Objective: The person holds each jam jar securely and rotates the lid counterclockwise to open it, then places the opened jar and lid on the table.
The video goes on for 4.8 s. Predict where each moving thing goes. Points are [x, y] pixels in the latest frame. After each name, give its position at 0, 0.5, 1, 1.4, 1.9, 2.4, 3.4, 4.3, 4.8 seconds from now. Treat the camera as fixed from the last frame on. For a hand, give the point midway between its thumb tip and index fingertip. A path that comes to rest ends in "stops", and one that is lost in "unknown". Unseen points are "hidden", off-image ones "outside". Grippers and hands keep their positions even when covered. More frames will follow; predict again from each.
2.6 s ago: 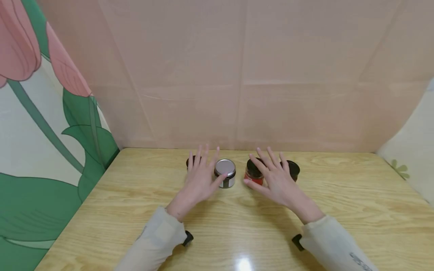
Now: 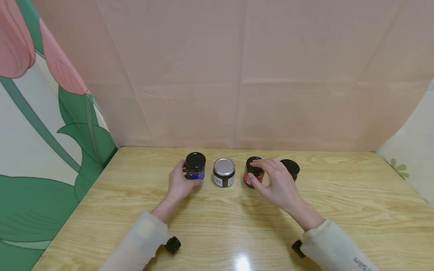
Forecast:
blue-label jam jar: [195, 169] [208, 174] [222, 181] [226, 183] [230, 187] stops
black lid with white underside: [195, 160] [213, 164] [229, 171] [236, 173] [240, 176] stops
left hand: [204, 173] [217, 178] [230, 185] [234, 187] [238, 190] stops
right hand: [258, 171] [255, 171] [248, 175] [247, 178] [247, 180] [247, 177] [249, 180] [248, 179] [246, 176]

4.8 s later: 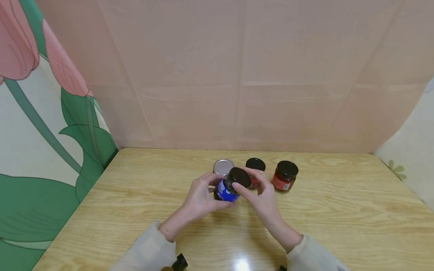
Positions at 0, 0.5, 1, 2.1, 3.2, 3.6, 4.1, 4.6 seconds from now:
blue-label jam jar: [230, 187] [230, 188] [228, 187] [216, 179] [200, 170] [197, 169] stops
black lid with white underside: [240, 177] [240, 177] [247, 174] [244, 185] [214, 208] [206, 205] [201, 207] [197, 206]
left hand: [239, 192] [238, 192] [236, 191] [224, 183] [209, 173] [207, 173] [204, 174] [203, 175]
right hand: [246, 177] [246, 176] [258, 172] [254, 178] [227, 199] [219, 200] [215, 201] [213, 202]

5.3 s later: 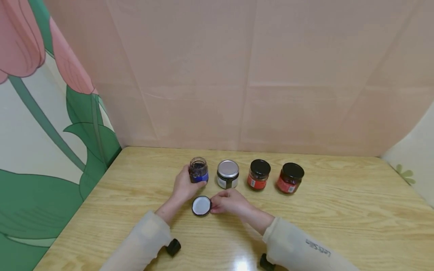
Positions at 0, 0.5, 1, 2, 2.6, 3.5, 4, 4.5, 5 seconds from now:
white-label jam jar: [228, 176] [228, 176] [228, 176] [228, 176] [229, 176] [229, 176] [231, 178] [232, 184] [233, 190]
silver jar lid: [229, 168] [229, 168] [229, 168] [229, 168] [228, 169] [229, 169] [231, 171] [237, 177] [243, 182]
left hand: [207, 175] [204, 171] [207, 165] [234, 161] [237, 167] [236, 176] [240, 180] [241, 186] [245, 192]
right hand: [219, 201] [221, 200] [229, 196] [251, 192] [256, 193] [257, 193] [259, 191] [254, 184] [251, 183]

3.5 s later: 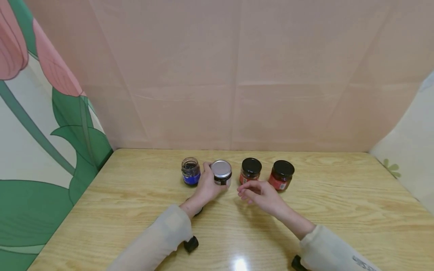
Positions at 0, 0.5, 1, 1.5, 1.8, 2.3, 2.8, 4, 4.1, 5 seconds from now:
white-label jam jar: [222, 175] [224, 178] [224, 184] [225, 189] [226, 190] [225, 193] [227, 198] stops
silver jar lid: [221, 169] [224, 170] [229, 176] [234, 181] [234, 181] [234, 184] stops
left hand: [229, 175] [232, 179] [233, 185] [236, 191] [238, 192] [238, 195] [240, 200] stops
right hand: [249, 191] [250, 189] [245, 182] [242, 181] [242, 183] [242, 185] stops

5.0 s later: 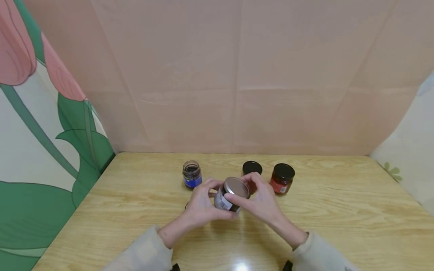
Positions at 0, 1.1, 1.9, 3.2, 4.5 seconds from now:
white-label jam jar: [229, 198] [228, 200] [227, 198] [218, 186] [223, 181]
silver jar lid: [237, 189] [236, 189] [241, 177] [247, 192] [232, 209]
left hand: [242, 200] [240, 201] [237, 200] [227, 187] [232, 181]
right hand: [242, 189] [240, 190] [249, 176] [260, 184] [249, 202]

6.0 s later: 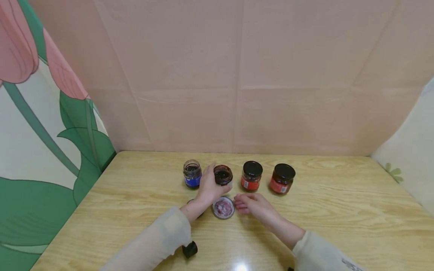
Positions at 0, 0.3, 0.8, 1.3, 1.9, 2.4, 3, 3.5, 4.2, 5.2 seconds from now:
red-label jam jar with black lid: [252, 176] [252, 176] [252, 176] [252, 176] [253, 175] [256, 177] [260, 180] [260, 184] [261, 188] [257, 187]
left hand: [231, 173] [233, 169] [247, 166] [259, 167] [262, 169] [266, 182] [270, 185] [271, 187] [274, 192] [267, 192]
right hand: [245, 199] [250, 195] [263, 185] [276, 179] [285, 179] [285, 180] [284, 175] [281, 175] [275, 178] [272, 178]

